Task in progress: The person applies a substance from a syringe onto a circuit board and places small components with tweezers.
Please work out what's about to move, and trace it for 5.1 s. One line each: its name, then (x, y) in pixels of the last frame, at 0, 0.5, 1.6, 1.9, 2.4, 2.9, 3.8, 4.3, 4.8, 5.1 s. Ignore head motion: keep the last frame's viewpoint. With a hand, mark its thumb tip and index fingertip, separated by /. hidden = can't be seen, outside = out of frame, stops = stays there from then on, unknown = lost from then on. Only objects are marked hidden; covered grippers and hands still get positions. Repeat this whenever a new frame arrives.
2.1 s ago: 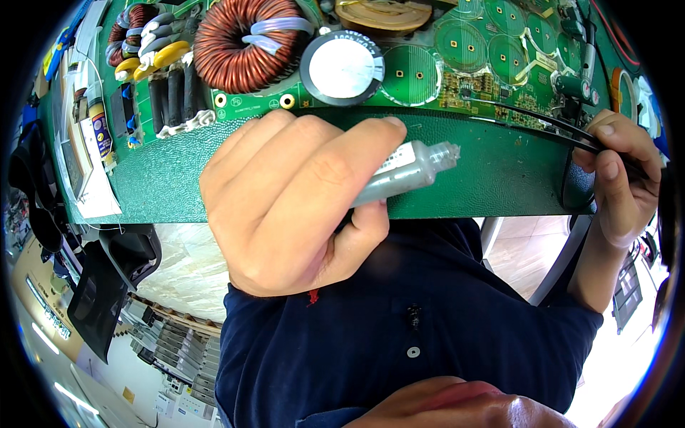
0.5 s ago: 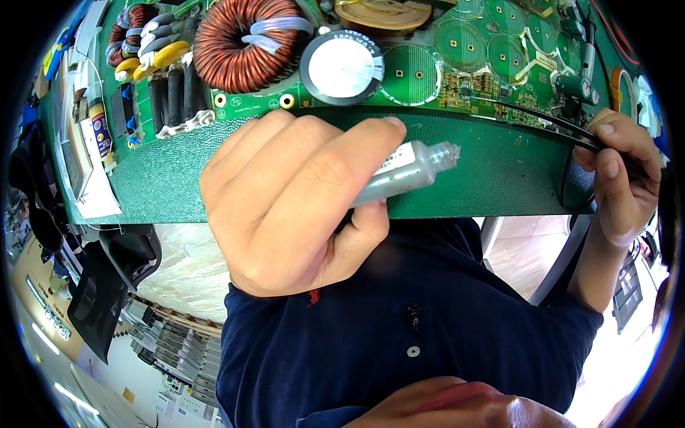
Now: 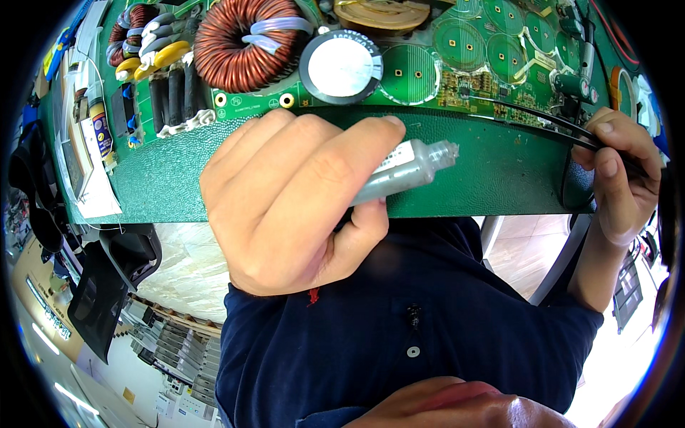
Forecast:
gray solder paste syringe: (393, 172) hidden (391, 173) (388, 176) (383, 182) (386, 197) (393, 199) stops
black tweezers: hidden hidden (617, 153) (617, 111) (582, 110) (565, 117) stops

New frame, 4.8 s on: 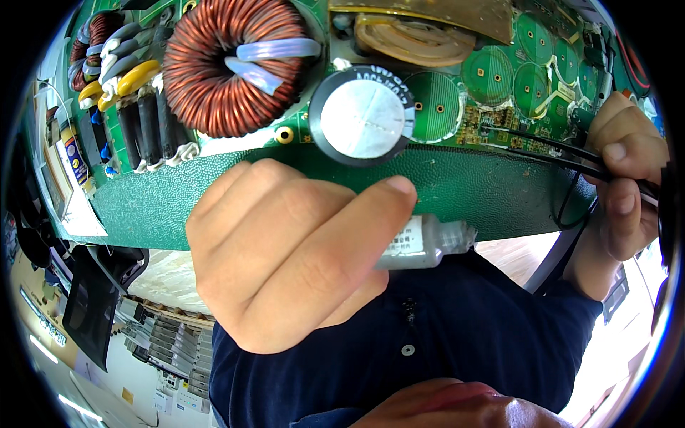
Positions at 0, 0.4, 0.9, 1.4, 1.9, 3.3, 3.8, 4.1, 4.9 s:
black tweezers: (581, 160) (582, 163) (582, 165) (576, 164) (600, 169) (569, 156) stops
left hand: (365, 236)/(377, 183) (369, 240)/(376, 183) (366, 235)/(374, 185) (366, 235)/(379, 181) (353, 230)/(378, 179) (356, 226)/(373, 178) stops

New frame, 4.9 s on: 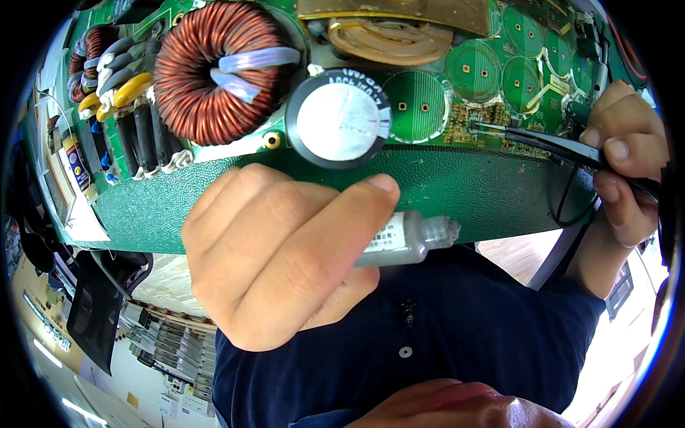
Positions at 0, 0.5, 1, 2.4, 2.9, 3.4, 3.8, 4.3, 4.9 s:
black tweezers: (568, 150) (568, 152) (569, 152) (570, 148) (568, 150) (574, 137) (574, 138) (573, 137) (589, 138)
right hand: (604, 196)/(610, 150) (601, 198)/(607, 152) (604, 198)/(610, 152) (605, 193)/(606, 148) (606, 192)/(608, 148) (607, 187)/(612, 137) (605, 186)/(609, 138) (604, 187)/(609, 136) (628, 200)/(629, 135)

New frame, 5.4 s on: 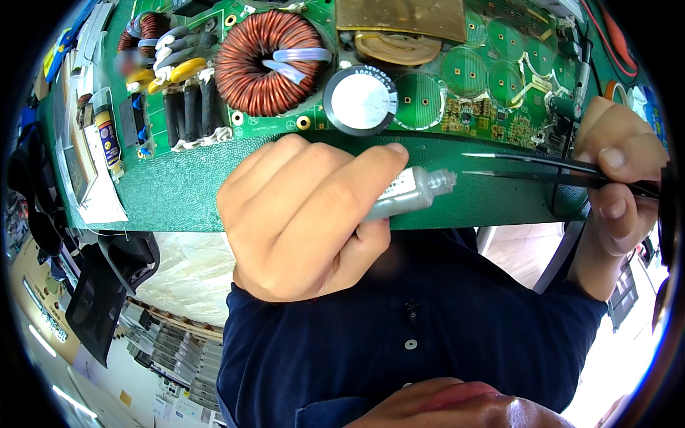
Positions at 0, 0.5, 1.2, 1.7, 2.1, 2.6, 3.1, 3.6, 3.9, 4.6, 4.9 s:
gray solder paste syringe: (396, 196) (396, 195) (396, 193) (395, 192) (397, 193) (404, 204) (404, 207) (405, 207) (405, 206) stops
black tweezers: (574, 172) (569, 165) (560, 173) (562, 177) (583, 158) (561, 125) stops
right hand: (604, 224)/(603, 157) (612, 200)/(598, 147) (603, 207)/(594, 153) (603, 210)/(593, 160) (630, 194)/(612, 138) (595, 166)/(590, 111) (590, 169)/(585, 116) (589, 167)/(586, 117) (589, 167)/(585, 116) (591, 166)/(586, 113) (598, 166)/(592, 110)

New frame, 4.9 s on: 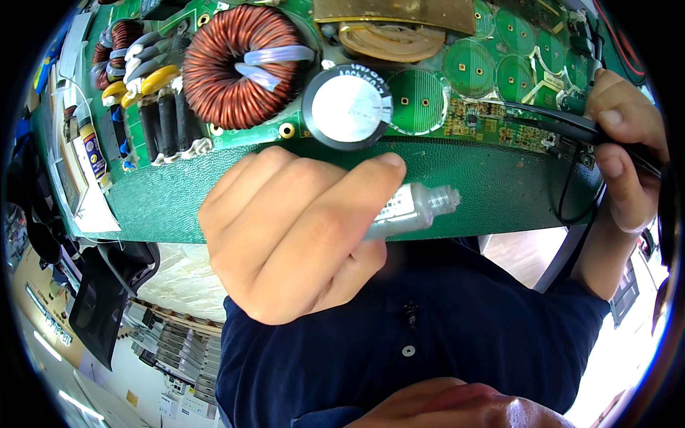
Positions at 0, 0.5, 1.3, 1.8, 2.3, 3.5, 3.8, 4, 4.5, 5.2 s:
gray solder paste syringe: (396, 212) (378, 212) (369, 205) (371, 204) (374, 204) (389, 236) (393, 242) (395, 241) (394, 239) (393, 234)
black tweezers: (569, 125) (599, 193) (596, 191) (591, 193) (588, 191) (577, 127) stops
left hand: (345, 209)/(379, 158) (398, 236)/(368, 161) (399, 233)/(362, 165) (400, 233)/(365, 162) (402, 232)/(367, 161) (394, 226)/(383, 167) (388, 224)/(385, 171) (381, 226)/(382, 173) (392, 231)/(385, 166) (395, 229)/(380, 165)
right hand: (609, 173)/(605, 112) (648, 216)/(625, 162) (644, 224)/(621, 161) (638, 223)/(617, 163) (635, 219)/(613, 160) (613, 145)/(598, 111) stops

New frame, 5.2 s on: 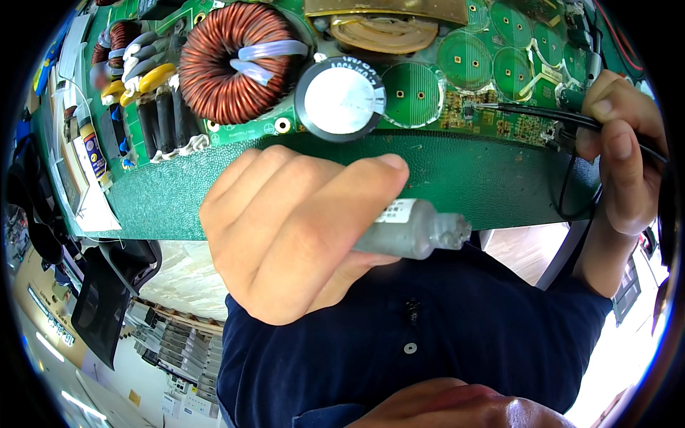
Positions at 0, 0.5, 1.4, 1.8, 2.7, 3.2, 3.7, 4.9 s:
right hand: (615, 140)/(598, 100) (615, 139)/(596, 98) (613, 140)/(593, 100) (613, 143)/(594, 98) (612, 147)/(597, 95) (610, 149)/(597, 93) stops

